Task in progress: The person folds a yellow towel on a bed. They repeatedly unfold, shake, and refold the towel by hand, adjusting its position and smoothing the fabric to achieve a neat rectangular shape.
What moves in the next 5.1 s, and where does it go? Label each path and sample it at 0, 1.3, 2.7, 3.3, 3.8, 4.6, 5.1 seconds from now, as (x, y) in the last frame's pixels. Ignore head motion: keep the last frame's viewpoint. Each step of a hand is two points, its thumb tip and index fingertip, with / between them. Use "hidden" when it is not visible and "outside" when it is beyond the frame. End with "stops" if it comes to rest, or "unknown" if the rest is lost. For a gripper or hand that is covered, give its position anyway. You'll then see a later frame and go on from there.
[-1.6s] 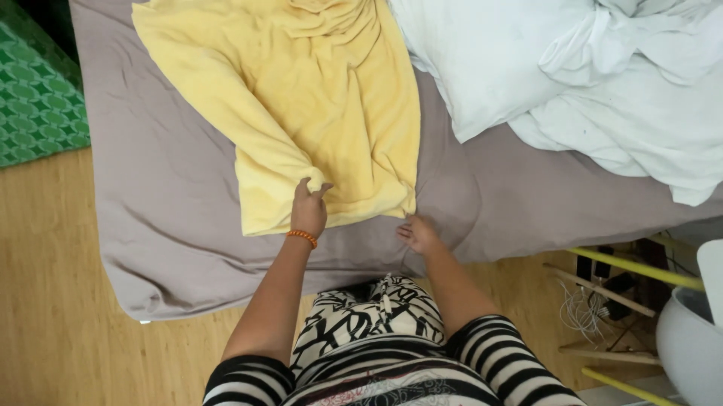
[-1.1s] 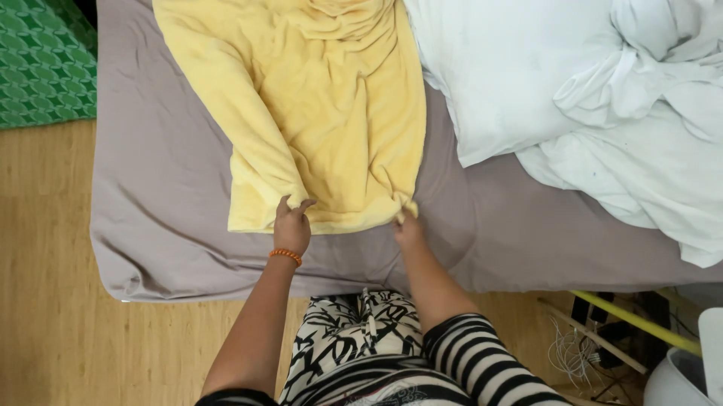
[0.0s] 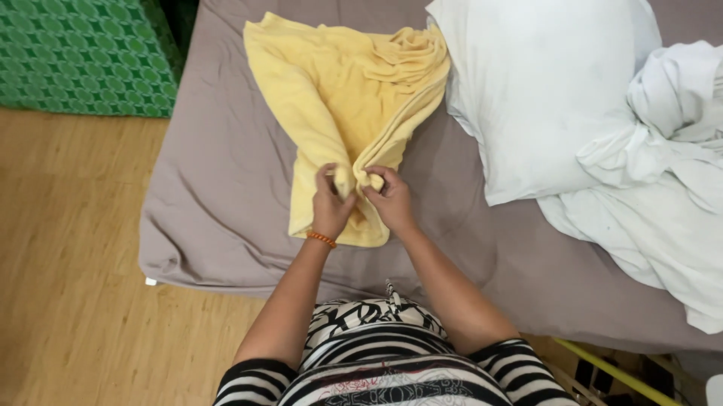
yellow towel: (348, 118) (332, 140) (341, 142) (342, 142) (357, 128) (358, 112) (354, 98)
left hand: (354, 193)/(331, 163) (344, 207)/(336, 176) (365, 203)/(357, 183) (368, 190)/(365, 172) (401, 148)/(395, 142) (386, 122)/(377, 121) (210, 73)/(217, 67)
right hand: (364, 187)/(367, 172) (355, 199)/(361, 173) (361, 197)/(368, 177) (370, 192)/(373, 169) (380, 191)/(405, 174) (395, 225)/(403, 219) (521, 131)/(521, 121)

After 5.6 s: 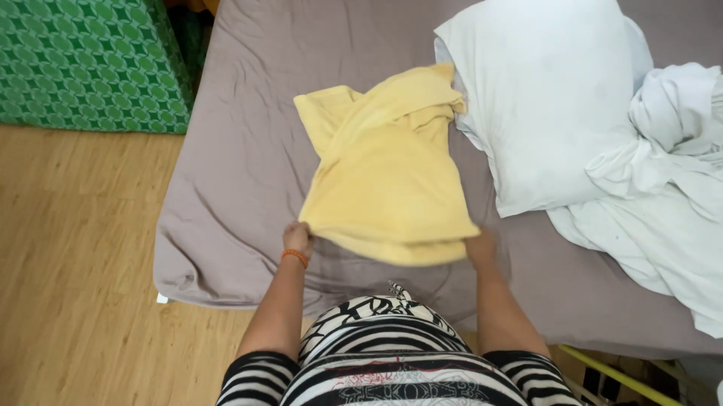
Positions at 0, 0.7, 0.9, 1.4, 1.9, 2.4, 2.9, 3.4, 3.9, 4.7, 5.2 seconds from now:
yellow towel: (386, 169) (388, 184) (394, 166) (372, 0) (368, 159) (365, 157) (368, 32) (363, 130) (360, 125) (370, 123) (361, 132)
left hand: (306, 224)/(305, 217) (339, 225)/(348, 237) (355, 182)/(360, 193) (218, 69)/(240, 47) (308, 244)/(302, 254) (330, 206)/(336, 209) (239, 107)/(251, 91) (326, 225)/(324, 224) (367, 200)/(359, 197) (361, 195)/(357, 195) (349, 198)/(349, 199)
right hand: (462, 231)/(471, 227) (455, 253)/(444, 251) (451, 201)/(441, 193) (567, 33)/(550, 11) (461, 232)/(456, 229) (441, 214)/(436, 209) (521, 67)/(511, 47) (418, 241)/(417, 237) (375, 184)/(369, 186) (362, 222)/(404, 183) (365, 205)/(368, 220)

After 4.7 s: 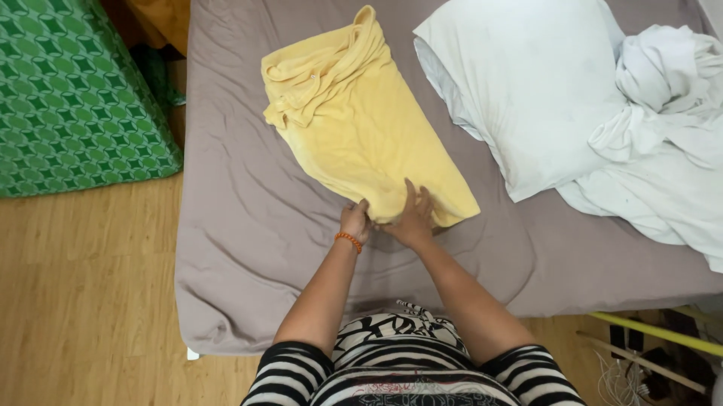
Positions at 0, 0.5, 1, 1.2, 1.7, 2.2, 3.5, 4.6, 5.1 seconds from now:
yellow towel: (364, 126) (357, 137) (349, 136) (348, 135) (353, 134) (349, 127) (380, 142) (419, 169) (419, 175)
left hand: (367, 199)/(363, 198) (358, 205)/(357, 206) (343, 208)/(341, 202) (355, 208)/(346, 200) (352, 209)/(348, 199) (369, 215)/(364, 197) (414, 192)/(412, 176) (390, 181)/(392, 169) (408, 188)/(407, 180)
right hand: (375, 226)/(410, 180) (376, 210)/(381, 223) (362, 226)/(364, 213) (362, 220)/(367, 217) (359, 232)/(357, 196) (389, 218)/(390, 204) (499, 185)/(506, 161) (480, 183)/(473, 161) (487, 190)/(484, 171)

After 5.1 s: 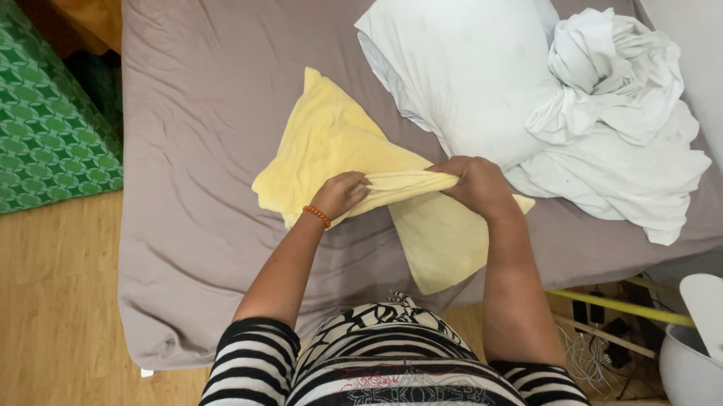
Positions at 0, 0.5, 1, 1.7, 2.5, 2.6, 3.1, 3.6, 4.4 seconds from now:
left hand: (367, 191)/(365, 183) (356, 176)/(348, 171) (370, 197)/(372, 186) (373, 189)/(372, 180) (367, 192)/(370, 178) (368, 192)/(372, 180) (385, 201)/(385, 195) (401, 190)/(399, 178) (413, 194)/(411, 181)
right hand: (436, 188)/(432, 170) (443, 184)/(439, 166) (440, 182)/(438, 164) (450, 182)/(447, 161) (453, 179)/(454, 161) (452, 178)/(453, 161) (451, 180)/(453, 163) (450, 184)/(450, 164) (447, 193)/(439, 168)

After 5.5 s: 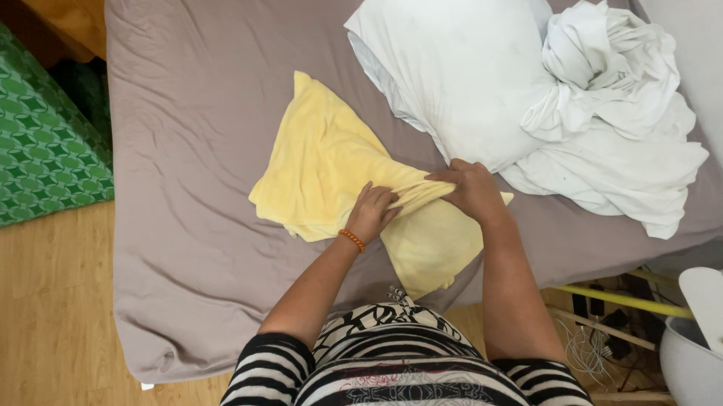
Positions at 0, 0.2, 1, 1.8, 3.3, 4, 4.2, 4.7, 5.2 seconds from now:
yellow towel: (364, 183) (364, 184) (369, 190) (378, 199) (298, 257) (320, 172) (319, 213) (313, 212) (299, 198)
left hand: (397, 210)/(395, 198) (384, 204)/(387, 193) (388, 205)/(383, 200) (356, 192)/(348, 182) (279, 265)/(268, 250) (271, 274)/(286, 253) (296, 288)/(302, 275) (292, 266)/(292, 249) (251, 226)/(241, 213)
right hand: (440, 198)/(429, 177) (436, 194)/(427, 175) (432, 187)/(423, 168) (423, 216)/(420, 185) (410, 237)/(407, 222) (437, 212)/(413, 197) (427, 270)/(414, 264) (311, 259)/(297, 242) (331, 231)/(317, 217)

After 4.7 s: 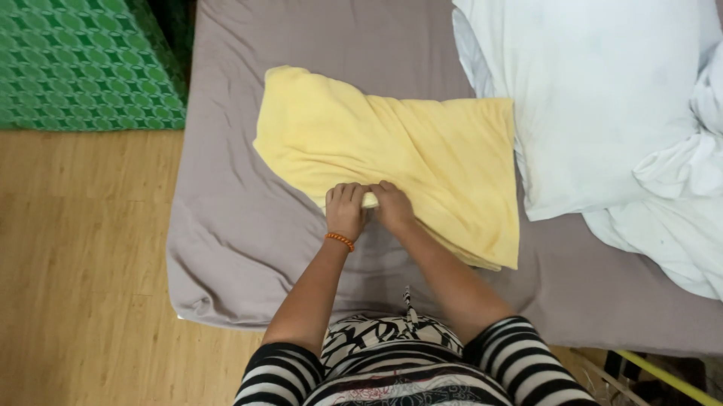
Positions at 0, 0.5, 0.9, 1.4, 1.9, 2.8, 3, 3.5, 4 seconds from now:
yellow towel: (395, 160) (392, 141) (392, 154) (396, 166) (378, 165) (395, 164) stops
left hand: (363, 208)/(369, 191) (334, 158)/(329, 142) (333, 194)/(348, 180) (324, 229)/(341, 221) (270, 189)/(268, 183) (297, 197)/(302, 189) (289, 190)/(296, 190) (276, 217)/(262, 208) (274, 231)/(265, 218)
right hand: (379, 207)/(370, 187) (418, 180)/(407, 163) (440, 196)/(427, 174) (439, 221)/(422, 199) (429, 224)/(421, 207) (427, 200)/(429, 186) (430, 198)/(430, 184) (429, 204)/(423, 187) (436, 223)/(418, 210)

